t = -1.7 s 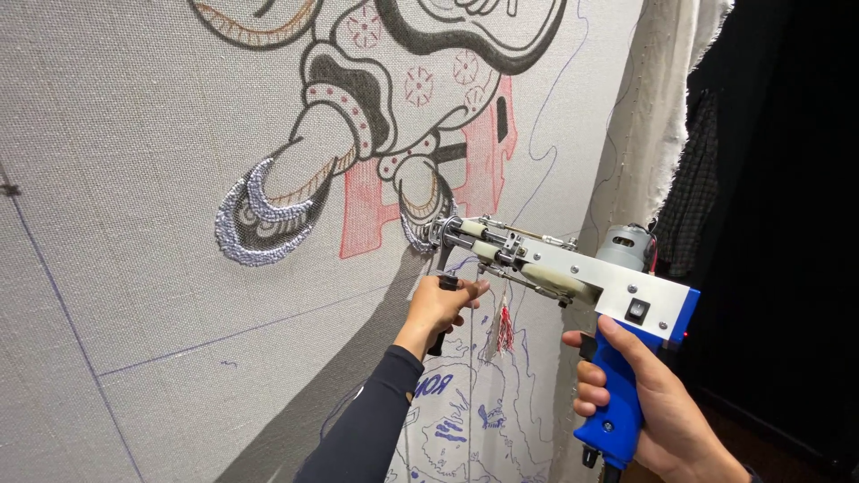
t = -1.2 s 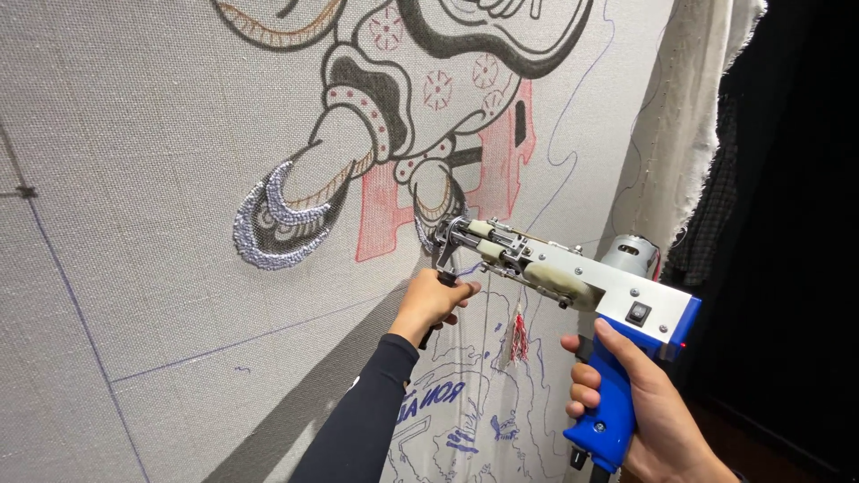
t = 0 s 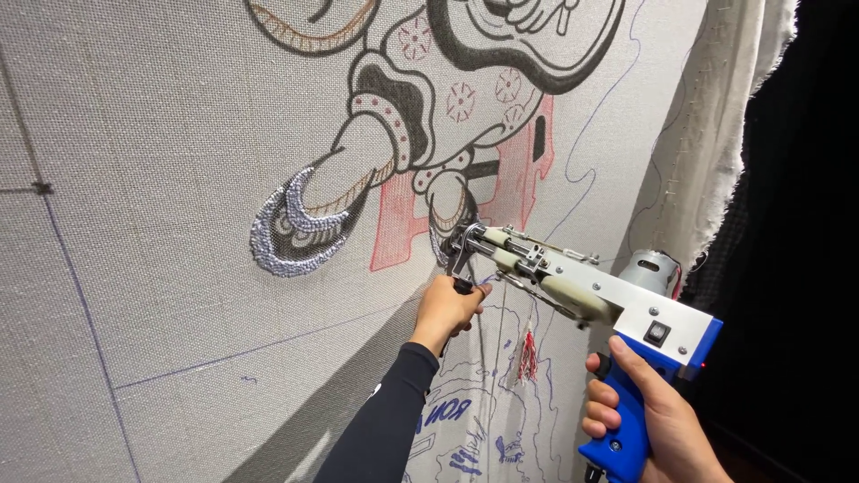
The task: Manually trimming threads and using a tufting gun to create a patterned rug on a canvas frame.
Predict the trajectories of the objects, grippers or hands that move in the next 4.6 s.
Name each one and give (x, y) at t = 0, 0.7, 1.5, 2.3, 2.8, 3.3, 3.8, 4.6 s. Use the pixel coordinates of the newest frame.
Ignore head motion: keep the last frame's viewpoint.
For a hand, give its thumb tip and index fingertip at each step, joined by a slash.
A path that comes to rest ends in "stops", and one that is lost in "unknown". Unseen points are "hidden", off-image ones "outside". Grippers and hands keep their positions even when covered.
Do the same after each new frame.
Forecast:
blue and silver tufting gun: (611, 303) (613, 303) (613, 295) (612, 291) (612, 287) (602, 294) (596, 296) (588, 301)
left hand: (490, 287)/(476, 306) (491, 284)/(476, 305) (495, 278)/(479, 298) (496, 271)/(482, 292) (500, 266)/(486, 291) (501, 260)/(492, 278) (495, 256)/(485, 267) (488, 249)/(483, 257)
right hand: (618, 344)/(589, 364) (616, 343)/(589, 365) (618, 339)/(593, 360) (615, 333)/(591, 353) (613, 329)/(597, 355) (600, 341)/(604, 362) (594, 348)/(613, 361) (587, 350)/(593, 327)

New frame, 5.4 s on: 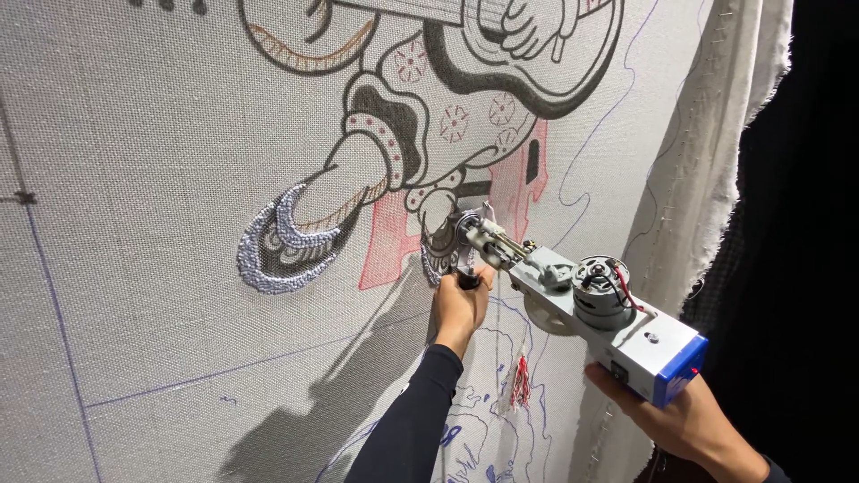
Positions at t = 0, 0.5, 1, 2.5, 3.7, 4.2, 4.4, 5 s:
blue and silver tufting gun: (588, 319) (622, 339) (692, 378) (651, 400) (658, 409) (666, 385) (667, 374) (660, 344)
left hand: (490, 268)/(484, 282) (498, 296)/(499, 293) (541, 332)/(541, 333) (507, 349)/(492, 353) (471, 311)/(459, 316) (535, 348)/(533, 346) (532, 342)/(529, 347) (516, 338)/(517, 344)
right hand: (586, 375)/(594, 349) (612, 385)/(615, 370) (679, 434)/(677, 399) (655, 464)/(628, 448) (656, 473)/(632, 455) (681, 449)/(654, 429) (678, 436)/(655, 421) (672, 411)/(640, 409)

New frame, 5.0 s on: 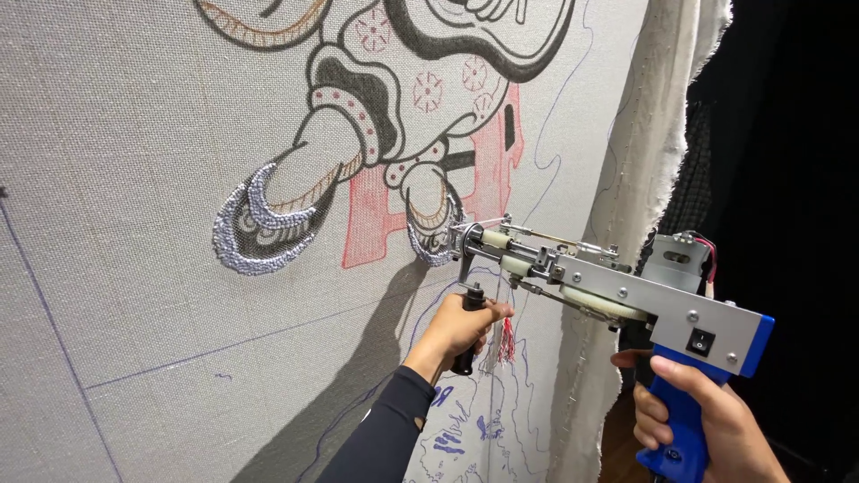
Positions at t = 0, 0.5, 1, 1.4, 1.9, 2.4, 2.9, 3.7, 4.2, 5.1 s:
blue and silver tufting gun: (644, 303) (637, 299) (614, 288) (571, 285) (573, 282) (575, 281) (579, 286) (580, 290) (579, 286) (572, 280)
left hand: (505, 310)/(507, 316) (496, 314)/(500, 320) (489, 303)/(474, 316) (449, 288)/(426, 302) (444, 285)/(417, 283) (447, 283)/(424, 283) (449, 285)/(428, 284) (450, 284)/(429, 285) (452, 279)/(432, 278) (453, 270)/(441, 278)
right hand: (658, 365)/(628, 367) (651, 359)/(616, 364) (625, 347)/(590, 351) (570, 334)/(538, 346) (576, 329)/(551, 345) (577, 328)/(553, 344) (581, 333)/(553, 348) (579, 336)/(553, 350) (576, 334)/(555, 350) (565, 330)/(551, 345)

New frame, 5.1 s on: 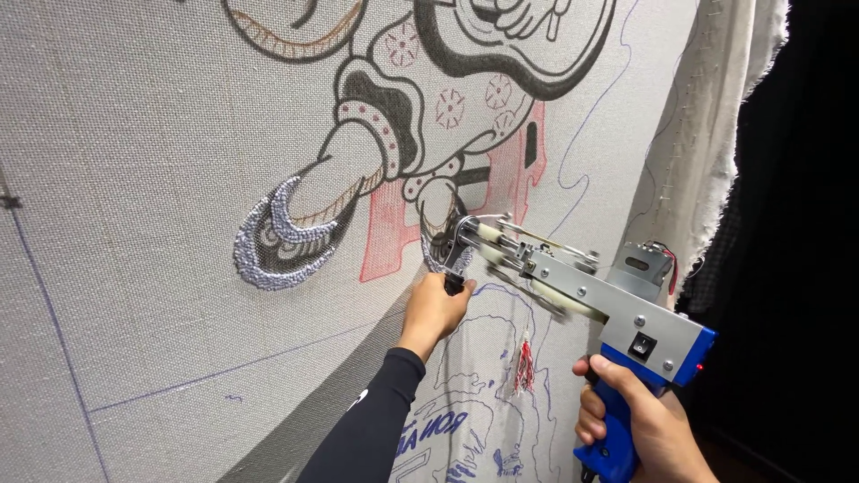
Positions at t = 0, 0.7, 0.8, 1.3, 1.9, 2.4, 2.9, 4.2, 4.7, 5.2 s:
blue and silver tufting gun: (601, 303) (601, 301) (601, 299) (601, 298) (600, 295) (653, 320) (725, 385) (403, 386) (421, 390) (441, 394)
left hand: (473, 284)/(459, 292) (478, 275)/(463, 287) (478, 274)/(463, 284) (484, 265)/(472, 281) (486, 259)/(478, 270) (515, 294)/(519, 268) (570, 333)/(578, 341) (327, 433)/(338, 435) unknown
right hand: (596, 357)/(579, 372) (593, 352)/(584, 368) (592, 351)/(585, 367) (596, 356)/(589, 364) (596, 353)/(597, 364) (649, 386)/(642, 362) (739, 444)/(699, 412) (477, 242)/(467, 226) (476, 233)/(469, 223) (466, 221)/(473, 221)

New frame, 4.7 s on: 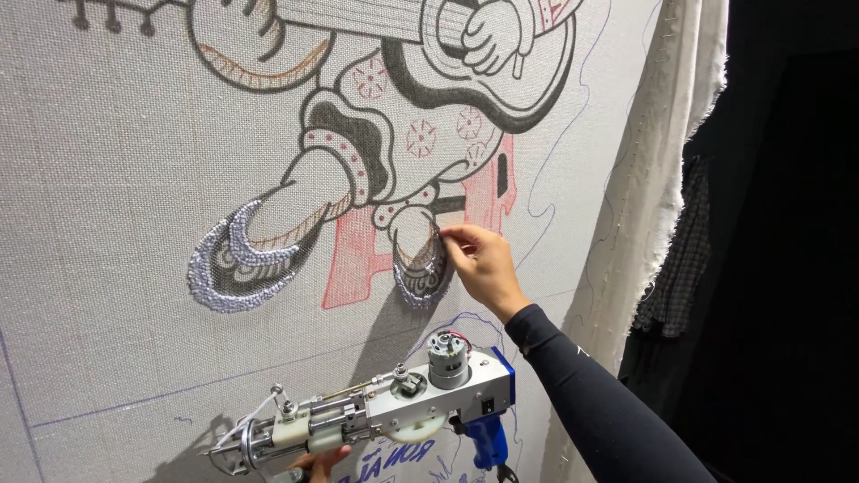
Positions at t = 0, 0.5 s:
blue and silver tufting gun: (397, 398) (416, 401)

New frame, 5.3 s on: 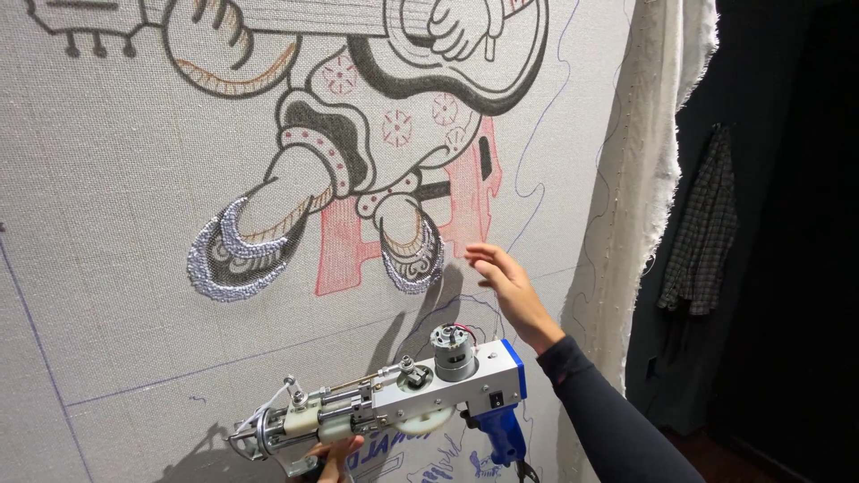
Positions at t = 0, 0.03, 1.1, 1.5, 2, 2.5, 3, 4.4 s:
blue and silver tufting gun: (412, 395) (412, 395) (596, 356) (598, 361) (435, 315) (369, 332) (375, 341) (601, 285)
white yarn strand: hidden hidden (474, 449) (522, 367) (508, 438) (566, 265) (377, 403) hidden
right hand: (479, 271)/(464, 255) (490, 274)/(465, 269) (633, 397)/(599, 405) (685, 414)/(588, 392) outside (604, 155)/(582, 150) (460, 293)/(451, 284) (616, 329)/(609, 321)

